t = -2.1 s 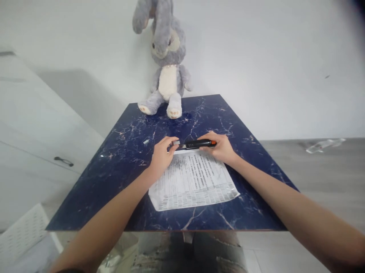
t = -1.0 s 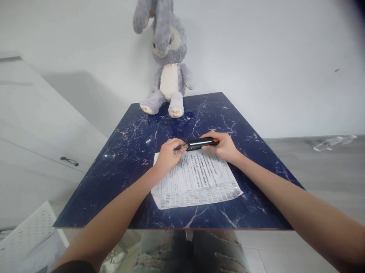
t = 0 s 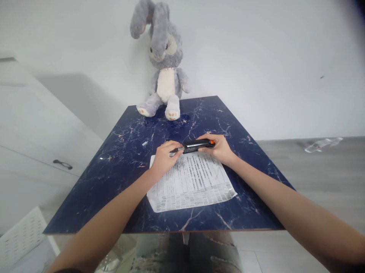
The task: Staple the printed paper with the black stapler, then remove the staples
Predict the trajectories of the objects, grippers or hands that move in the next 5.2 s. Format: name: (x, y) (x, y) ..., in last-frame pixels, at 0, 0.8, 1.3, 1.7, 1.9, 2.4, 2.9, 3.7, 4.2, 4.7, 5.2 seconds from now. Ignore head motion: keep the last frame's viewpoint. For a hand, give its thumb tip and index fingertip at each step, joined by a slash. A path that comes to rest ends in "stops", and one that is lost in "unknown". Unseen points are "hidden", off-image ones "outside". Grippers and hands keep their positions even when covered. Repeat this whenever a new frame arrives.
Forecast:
black stapler with orange end: (196, 146) (198, 153) (195, 148) (198, 142) (210, 134) (213, 138) (207, 146) (197, 156) (197, 154) (198, 147) (192, 143)
printed paper sheets: (190, 180) (190, 180) (190, 180) (190, 180) (186, 179) (174, 186) (170, 189) (161, 190) (160, 190) (161, 179) (159, 179)
left hand: (182, 150)/(184, 149) (188, 162)/(187, 148) (185, 155)/(183, 148) (183, 154)/(185, 146) (185, 159)/(188, 148) (173, 161)/(171, 161) (175, 164)/(179, 161) (169, 164)/(176, 157) (169, 163)/(175, 157) (165, 165)/(175, 157) (163, 164)/(173, 155)
right hand: (199, 150)/(198, 142) (201, 158)/(198, 150) (195, 154)/(195, 146) (199, 146)/(202, 140) (210, 138)/(214, 131) (217, 142)/(214, 137) (212, 149)/(203, 145) (193, 159)/(196, 157) (193, 156)/(197, 155) (201, 144)/(198, 139) (192, 151)/(191, 147)

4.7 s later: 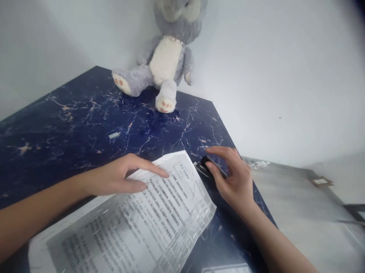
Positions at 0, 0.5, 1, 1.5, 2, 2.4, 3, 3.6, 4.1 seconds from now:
printed paper sheets: (136, 216) (135, 226) (136, 224) (135, 223) (135, 223) (135, 222) (136, 223) (137, 225) (137, 226)
right hand: (209, 164)/(206, 155) (202, 177)/(195, 166) (201, 179)/(200, 169) (197, 190)/(198, 176) (199, 182)/(200, 173) (199, 181)/(197, 175) (196, 180)/(199, 172) (197, 177)/(199, 174) (200, 173)/(192, 173)

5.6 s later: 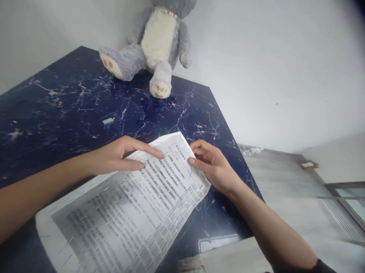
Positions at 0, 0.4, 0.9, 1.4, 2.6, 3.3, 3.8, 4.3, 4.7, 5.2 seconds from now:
left hand: (147, 166)/(162, 156) (146, 168)/(162, 157) (145, 169)/(162, 158) (145, 165)/(160, 155) (142, 171)/(162, 160) (142, 172)/(161, 162) (142, 170)/(161, 159) (142, 166)/(159, 155) stops
right hand: (190, 160)/(190, 153) (191, 158)/(188, 154) (193, 155)/(188, 157) (192, 162)/(186, 158) (188, 165)/(185, 166) (190, 163)/(190, 167) (190, 159)/(188, 164) (190, 154)/(187, 159) (185, 161)/(184, 163) (187, 160)/(186, 158)

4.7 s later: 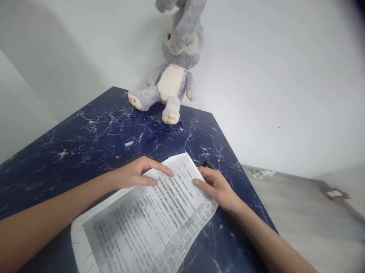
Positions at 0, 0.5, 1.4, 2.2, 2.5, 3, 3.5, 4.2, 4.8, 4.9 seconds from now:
printed paper sheets: (150, 213) (150, 210) (152, 210) (150, 212) (152, 215) (155, 219) (147, 216) (161, 180) (157, 182) (157, 182)
left hand: (159, 184)/(172, 175) (159, 186)/(173, 177) (160, 185)/(173, 176) (159, 185)/(173, 176) (160, 185)/(174, 176) (158, 181)/(171, 174) (173, 224)/(179, 200) (182, 187)/(194, 173) (180, 187)/(189, 169) (179, 187)/(190, 169)
right hand: (194, 181)/(193, 183) (196, 181)/(195, 179) (197, 184)/(196, 174) (195, 185)/(196, 172) (196, 183)/(196, 171) (194, 179)/(193, 174) (194, 180)/(192, 182) (202, 170)/(204, 167) (207, 167)/(200, 162) (206, 167)/(199, 162)

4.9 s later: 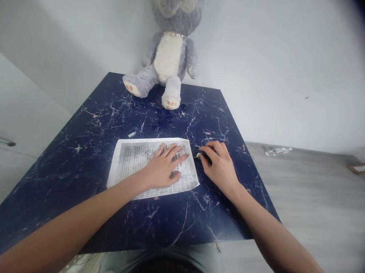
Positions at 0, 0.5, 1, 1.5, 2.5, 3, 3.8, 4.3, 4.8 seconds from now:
black stapler with orange end: (205, 157) (205, 156) (209, 151) (205, 157) (200, 158) (217, 154) (191, 147) (196, 159) (191, 160)
left hand: (180, 172)/(189, 156) (179, 173)/(188, 159) (175, 156)/(175, 143) (185, 168)/(188, 152) (188, 174)/(188, 154) (188, 173)/(189, 153) (168, 136)/(178, 140) (166, 140)/(163, 137) (185, 167)/(185, 158)
right hand: (204, 154)/(198, 150) (207, 152)/(199, 149) (203, 152)/(205, 146) (198, 161)/(198, 154) (192, 158)/(197, 153) (234, 131)/(215, 144) (199, 155)/(184, 151) (199, 162)/(197, 160) (188, 166)/(177, 165)

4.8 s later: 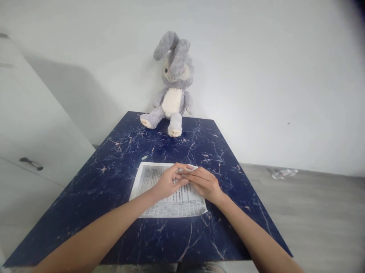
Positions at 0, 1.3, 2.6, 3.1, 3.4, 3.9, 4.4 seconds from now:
black stapler with orange end: (193, 175) (198, 180) (197, 179) (197, 179) (198, 180) (203, 182) (201, 181)
left hand: (188, 180)/(188, 173) (172, 167)/(181, 164) (189, 180)/(191, 179) (188, 181)/(189, 180) (188, 180)/(191, 181) (185, 186)/(190, 185) (187, 180)/(185, 175)
right hand: (191, 180)/(182, 179) (197, 182)/(195, 177) (197, 182)/(195, 178) (197, 183)/(194, 178) (197, 183)/(195, 177) (201, 186)/(199, 182) (197, 184)/(198, 180)

